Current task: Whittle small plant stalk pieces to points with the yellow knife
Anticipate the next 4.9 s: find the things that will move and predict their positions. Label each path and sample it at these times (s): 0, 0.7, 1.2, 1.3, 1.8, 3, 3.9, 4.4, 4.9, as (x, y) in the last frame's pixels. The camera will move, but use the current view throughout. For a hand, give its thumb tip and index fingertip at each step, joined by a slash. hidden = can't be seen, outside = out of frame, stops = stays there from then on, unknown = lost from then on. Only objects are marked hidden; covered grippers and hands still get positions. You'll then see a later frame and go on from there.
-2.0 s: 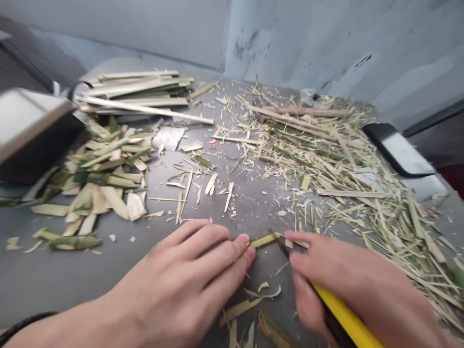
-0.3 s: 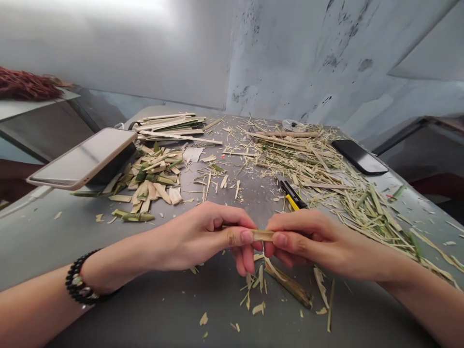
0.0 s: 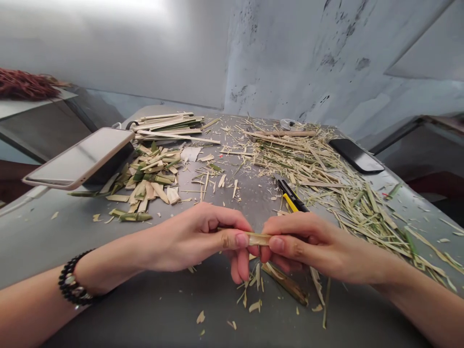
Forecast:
short green and pale stalk piece: (256, 239) (253, 205) (321, 308) hidden (252, 202) (262, 227) hidden hidden (233, 184)
small stalk offcut: hidden hidden (346, 322) hidden (301, 187) hidden hidden hidden hidden
left hand: (253, 237)/(258, 263) (250, 203)/(251, 220) unknown
right hand: (267, 245)/(270, 271) (260, 209)/(260, 218) unknown

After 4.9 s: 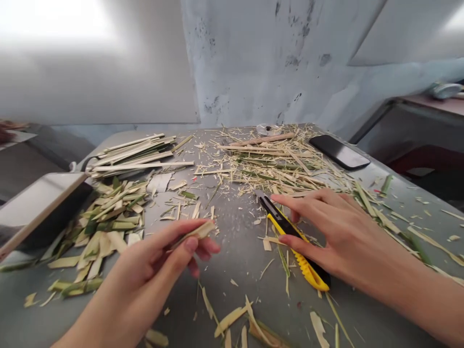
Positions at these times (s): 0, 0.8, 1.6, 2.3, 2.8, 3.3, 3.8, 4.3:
yellow and black utility knife: (293, 242) (311, 224) (270, 243) (274, 229) (242, 206) (325, 153) (267, 207) (253, 215)
short green and pale stalk piece: (197, 233) (197, 230) (199, 250) (197, 252) (183, 229) (212, 287) (238, 231) (214, 217)
left hand: (200, 242)/(212, 227) (201, 234)/(204, 236) (192, 255)/(207, 292) (194, 256)/(197, 302) (191, 235)/(200, 263) (217, 308)/(234, 310) (243, 238)/(241, 256) (216, 218)/(215, 236)
right hand: (283, 237)/(275, 201) (299, 230)/(293, 219) (243, 276)/(277, 275) (245, 253)/(281, 243) (222, 231)/(252, 214) (312, 168)/(330, 190) (255, 218)/(269, 226) (246, 224)/(262, 220)

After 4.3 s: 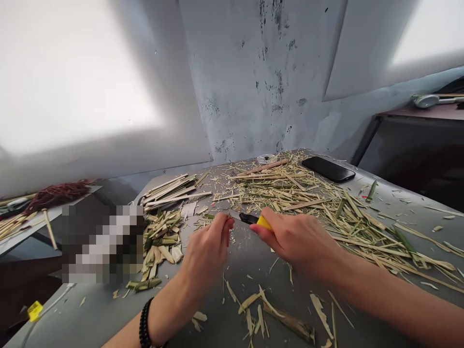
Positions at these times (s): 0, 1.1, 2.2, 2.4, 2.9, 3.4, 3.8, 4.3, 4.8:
yellow and black utility knife: (260, 222) (284, 226) (282, 223) (281, 202) (282, 216) (273, 211) (277, 198) (275, 216) (273, 226)
short green and pale stalk piece: (229, 220) (248, 234) (247, 225) (251, 230) (239, 223) (246, 237) (243, 228) (243, 237) (239, 232)
left hand: (231, 222)/(231, 233) (249, 235)/(251, 271) (246, 225)/(249, 245) (259, 244)/(260, 266) (237, 223)/(243, 241) (255, 252)/(255, 276) (245, 229)/(255, 241) (243, 237)/(245, 253) (240, 230)/(241, 245)
right hand: (250, 223)/(266, 224) (269, 224)/(286, 220) (272, 236)/(289, 233) (280, 203)/(299, 207) (271, 224)/(293, 227) (273, 207)/(291, 212) (264, 203)/(272, 212) (261, 228)/(277, 234) (257, 234)/(279, 229)

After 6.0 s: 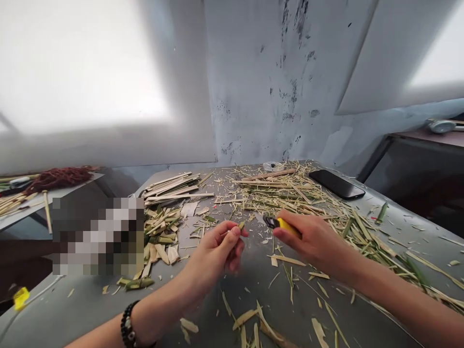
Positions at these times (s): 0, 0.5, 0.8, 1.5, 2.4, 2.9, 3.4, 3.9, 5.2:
yellow and black utility knife: (285, 226) (285, 244) (287, 252) (285, 249) (283, 242) (302, 185) (283, 246) (320, 190) (286, 229)
short green and pale stalk piece: (241, 227) (250, 245) (252, 258) (246, 243) (243, 247) (264, 290) (244, 245) (270, 282) (249, 251)
left hand: (240, 222)/(247, 238) (254, 250)/(263, 243) (256, 251)/(263, 267) (250, 244)/(250, 260) (251, 251)/(253, 265) (266, 272)/(263, 293) (255, 252)/(256, 260) (276, 283)/(278, 298) (257, 253)/(259, 266)
right hand: (271, 228)/(289, 235) (261, 251)/(264, 253) (262, 259)/(264, 261) (270, 256)/(296, 258) (269, 250)/(295, 254) (286, 195)/(315, 202) (271, 251)/(296, 250) (300, 200)/(328, 205) (272, 240)/(300, 248)

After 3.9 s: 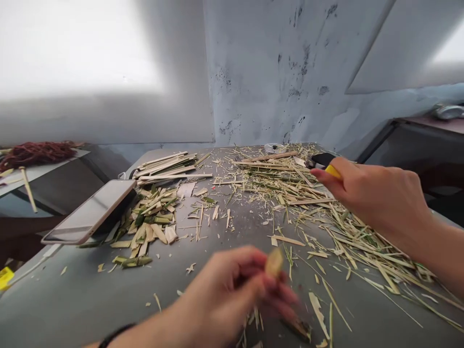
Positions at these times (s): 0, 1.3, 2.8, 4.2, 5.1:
yellow and black utility knife: (330, 170) (293, 211) (322, 190) (329, 181) (293, 220)
short green and pale stalk piece: (274, 263) (252, 232) (275, 263) (270, 255) (261, 238)
left hand: (283, 265)/(281, 277) (261, 234)/(260, 247) (280, 267)/(281, 293) (277, 261)/(281, 289) (265, 242)/(265, 246)
right hand: (307, 181)/(334, 187) (278, 222)/(304, 230) (302, 193)/(325, 207) (310, 183)/(332, 200) (275, 226)/(278, 234)

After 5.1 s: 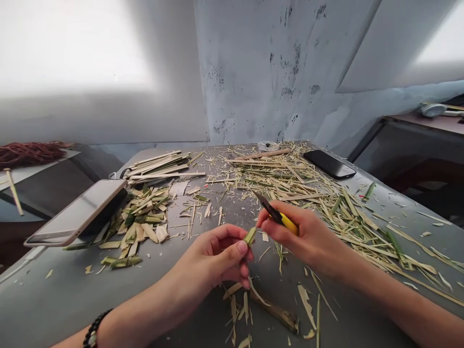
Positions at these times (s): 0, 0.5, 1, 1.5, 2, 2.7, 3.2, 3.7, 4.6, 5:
yellow and black utility knife: (281, 218) (284, 233) (280, 240) (294, 223) (280, 231) (290, 214) (286, 216) (274, 232) (288, 204) (267, 230)
short green and pale stalk piece: (249, 237) (248, 238) (246, 238) (246, 237) (243, 238) (239, 238) (235, 231) (235, 234) (236, 229) (231, 224)
left hand: (253, 241)/(254, 245) (245, 237)/(250, 252) (247, 245)/(249, 262) (243, 238)/(252, 258) (242, 237)/(247, 258) (241, 233)/(254, 246) (241, 232)/(256, 236) (244, 237)/(248, 252) (240, 231)/(250, 242) (237, 229)/(245, 251)
right hand: (263, 225)/(268, 233) (272, 251)/(287, 242) (267, 250)/(286, 239) (287, 232)/(306, 233) (263, 244)/(286, 239) (273, 221)/(300, 226) (271, 224)/(295, 228) (260, 242)/(282, 237) (277, 211)/(298, 218) (256, 241)/(277, 238)

